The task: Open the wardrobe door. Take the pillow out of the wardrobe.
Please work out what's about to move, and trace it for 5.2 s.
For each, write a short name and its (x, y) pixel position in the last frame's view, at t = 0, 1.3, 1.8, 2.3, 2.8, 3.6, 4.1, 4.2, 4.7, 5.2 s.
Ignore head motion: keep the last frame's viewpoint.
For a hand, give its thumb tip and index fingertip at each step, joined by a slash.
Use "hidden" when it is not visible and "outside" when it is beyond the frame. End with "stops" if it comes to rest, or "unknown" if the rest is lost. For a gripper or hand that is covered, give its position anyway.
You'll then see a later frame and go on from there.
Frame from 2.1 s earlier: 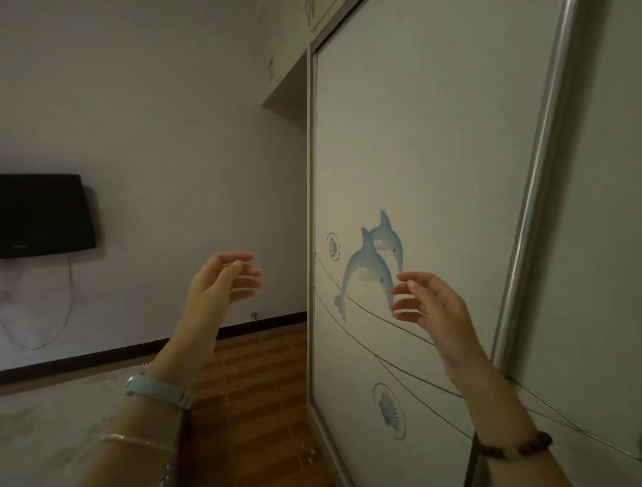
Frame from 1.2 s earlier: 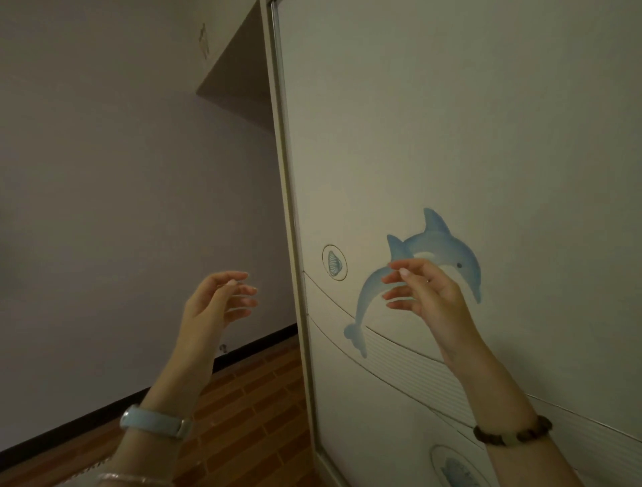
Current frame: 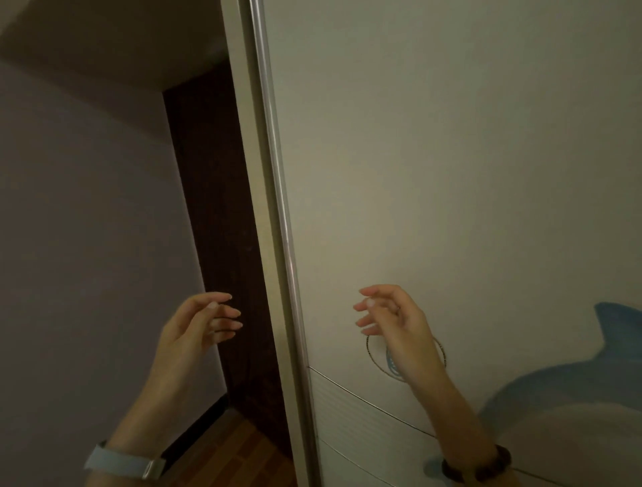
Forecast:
white sliding wardrobe door with dolphins: (481, 246) (508, 262) (627, 318) outside outside outside outside stops
blue checked pillow: hidden hidden (450, 290) (450, 290) (450, 290) (450, 290) (488, 299) (491, 300) (494, 309) (490, 287)
left hand: (210, 304)/(231, 298) (243, 258)/(250, 254) (284, 271)/(290, 272) (347, 275)/(355, 273) (399, 266)/(410, 262) (382, 263)/(392, 259) (357, 251)/(343, 253) (360, 251)/(350, 254) (365, 246)/(363, 255) (349, 203)/(348, 210)
right hand: (368, 304)/(361, 296) (296, 289)/(290, 259) (337, 295)/(335, 265) (459, 318)/(460, 276) (636, 321)/outside outside outside outside outside outside

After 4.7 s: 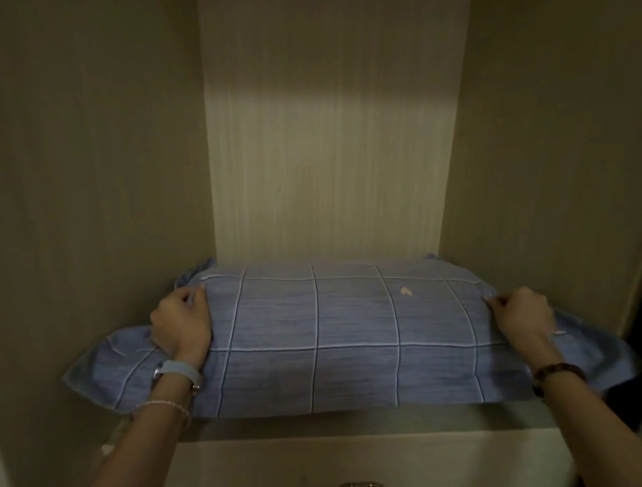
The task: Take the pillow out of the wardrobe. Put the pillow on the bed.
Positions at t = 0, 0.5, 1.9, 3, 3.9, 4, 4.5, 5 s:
blue checked pillow: (351, 336) (350, 316) outside hidden hidden hidden hidden hidden
left hand: (199, 285)/(197, 296) (168, 221)/(168, 231) (182, 187)/(230, 224) unknown
right hand: (487, 298)/(500, 315) (516, 237)/(526, 256) unknown

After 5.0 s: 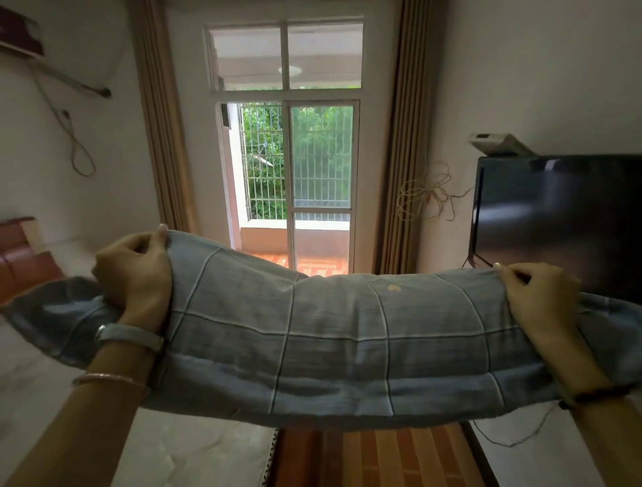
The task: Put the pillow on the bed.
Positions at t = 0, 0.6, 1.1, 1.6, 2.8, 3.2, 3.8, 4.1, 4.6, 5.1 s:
blue checked pillow: (334, 343) (342, 255) (330, 230) (316, 212) (277, 217) (264, 232) (258, 249) (260, 246) (258, 250) (253, 281)
left hand: (160, 222)/(161, 232) (241, 200)/(235, 208) (260, 195)/(255, 201) (265, 183)/(259, 187) (255, 205)/(252, 208) (261, 225)/(261, 230) (278, 248)/(278, 250) (286, 244)/(285, 245) (287, 247)/(285, 249) (290, 278)/(290, 281)
right hand: (504, 266)/(505, 273) (423, 206)/(423, 213) (375, 195)/(376, 199) (350, 187)/(351, 191) (274, 192)/(274, 195) (243, 208)/(244, 211) (222, 232)/(222, 234) (224, 230)/(223, 233) (221, 236)/(220, 238) (219, 270)/(221, 272)

